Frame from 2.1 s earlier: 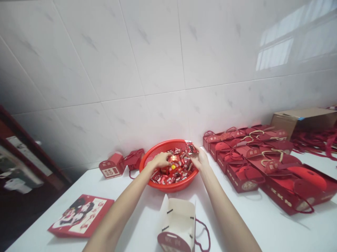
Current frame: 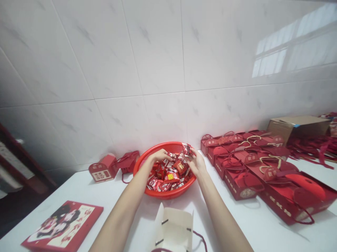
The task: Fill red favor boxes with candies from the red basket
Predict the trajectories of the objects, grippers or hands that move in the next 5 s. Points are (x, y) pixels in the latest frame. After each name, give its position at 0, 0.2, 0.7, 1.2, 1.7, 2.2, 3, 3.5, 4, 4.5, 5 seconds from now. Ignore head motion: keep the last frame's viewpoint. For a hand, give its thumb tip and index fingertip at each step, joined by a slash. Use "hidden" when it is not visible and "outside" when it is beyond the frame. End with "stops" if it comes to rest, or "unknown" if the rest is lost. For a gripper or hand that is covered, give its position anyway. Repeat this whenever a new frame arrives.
left hand: (175, 157)/(171, 157) (173, 154)/(170, 155) (172, 151)/(173, 152) (175, 148)/(167, 151) (176, 156)/(172, 150) (178, 154)/(174, 150) (175, 156)/(173, 159) (169, 164)/(176, 162) (170, 161)/(175, 152) (170, 156)/(176, 151) (171, 156)/(169, 146)
right hand: (189, 149)/(191, 149) (190, 149)/(192, 149) (189, 148)/(191, 149) (187, 149)/(190, 149) (183, 152)/(187, 151) (182, 152)/(185, 152) (187, 150)/(189, 149) stops

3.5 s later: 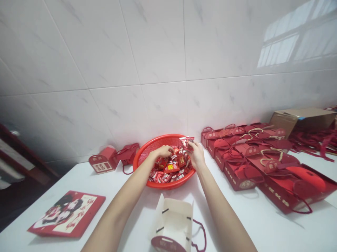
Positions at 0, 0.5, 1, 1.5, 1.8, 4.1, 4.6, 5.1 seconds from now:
left hand: (168, 156)/(175, 155) (169, 153)/(174, 145) (169, 149)/(175, 144) (170, 149)/(169, 139) (167, 150)/(165, 146) (164, 145)/(163, 145) unknown

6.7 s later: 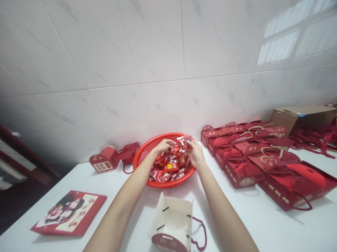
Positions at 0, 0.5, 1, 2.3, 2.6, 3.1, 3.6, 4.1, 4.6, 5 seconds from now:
red favor box with cord handles: (173, 223) (173, 223) (173, 223) (173, 223) (177, 227) (177, 234) (177, 236) (180, 235) (187, 222) (194, 217)
handful of red wrapped candies: (184, 143) (178, 142) (167, 161) (178, 185) (178, 193) (177, 227) (173, 239) (175, 245) (175, 245) hidden
left hand: (173, 149)/(176, 145) (171, 141)/(169, 133) (158, 171)/(156, 158) (173, 202)/(175, 166) (171, 219)/(171, 217) outside/(182, 220) outside/(182, 213) outside/(183, 208) (181, 250)/(186, 194) (203, 234)/(196, 183)
right hand: (186, 141)/(188, 142) (186, 137)/(188, 138) (176, 156)/(177, 150) (179, 201)/(177, 196) (178, 207)/(175, 204) (176, 223)/(172, 219) (178, 227)/(165, 235) (184, 221)/(174, 219) (199, 222)/(191, 204) (192, 217)/(190, 185)

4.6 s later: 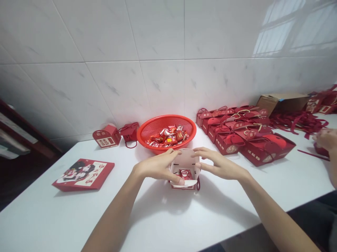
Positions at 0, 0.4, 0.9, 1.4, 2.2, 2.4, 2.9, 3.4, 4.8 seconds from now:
red favor box with cord handles: (184, 172) (191, 170) (197, 169) (189, 174) (185, 176) (183, 178) (183, 177) (184, 181) (201, 165)
left hand: (182, 182)/(184, 154) (197, 171)/(192, 145) (190, 166)/(186, 151) (182, 161)/(183, 159) (182, 165)/(179, 166) (181, 167)/(176, 162) (182, 166)/(177, 160) (191, 160)/(187, 148) (205, 171)/(199, 154)
right hand: (195, 165)/(188, 157) (189, 165)/(187, 147) (192, 165)/(193, 147) (198, 163)/(190, 148) (196, 164)/(199, 168) (198, 173)/(203, 178) (190, 173)/(187, 167) (189, 173)/(192, 167) (203, 150)/(206, 154)

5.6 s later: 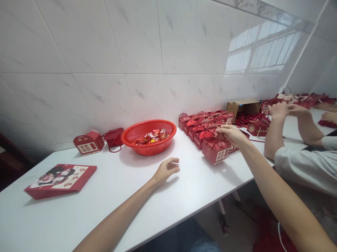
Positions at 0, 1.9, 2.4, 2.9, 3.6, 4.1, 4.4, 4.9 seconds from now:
red favor box with cord handles: (88, 143) hidden (88, 141) (85, 125) (164, 158) (165, 156) (166, 155) (163, 158)
right hand: (212, 130)/(219, 132) (168, 167)/(167, 172) unknown

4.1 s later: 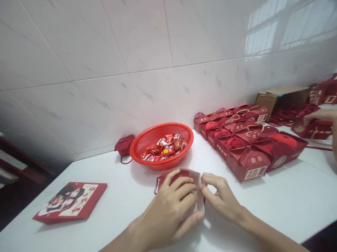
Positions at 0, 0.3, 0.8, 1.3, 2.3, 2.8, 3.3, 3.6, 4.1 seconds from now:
red favor box with cord handles: (184, 188) (187, 189) (182, 191) (179, 191) (174, 178) stops
handful of red wrapped candies: hidden hidden hidden hidden hidden hidden (166, 125) (171, 127) (175, 127)
left hand: (202, 212)/(199, 209) (188, 190)/(191, 187) (179, 208)/(181, 171) (181, 212)/(179, 172) (163, 137)/(166, 137) unknown
right hand: (200, 183)/(209, 196) (203, 179)/(214, 193) (203, 174)/(213, 184) (202, 174)/(193, 164) (173, 129)/(172, 130) (174, 130)/(174, 129) (174, 128)/(174, 126) (169, 127)/(169, 126) (174, 128)/(172, 124)

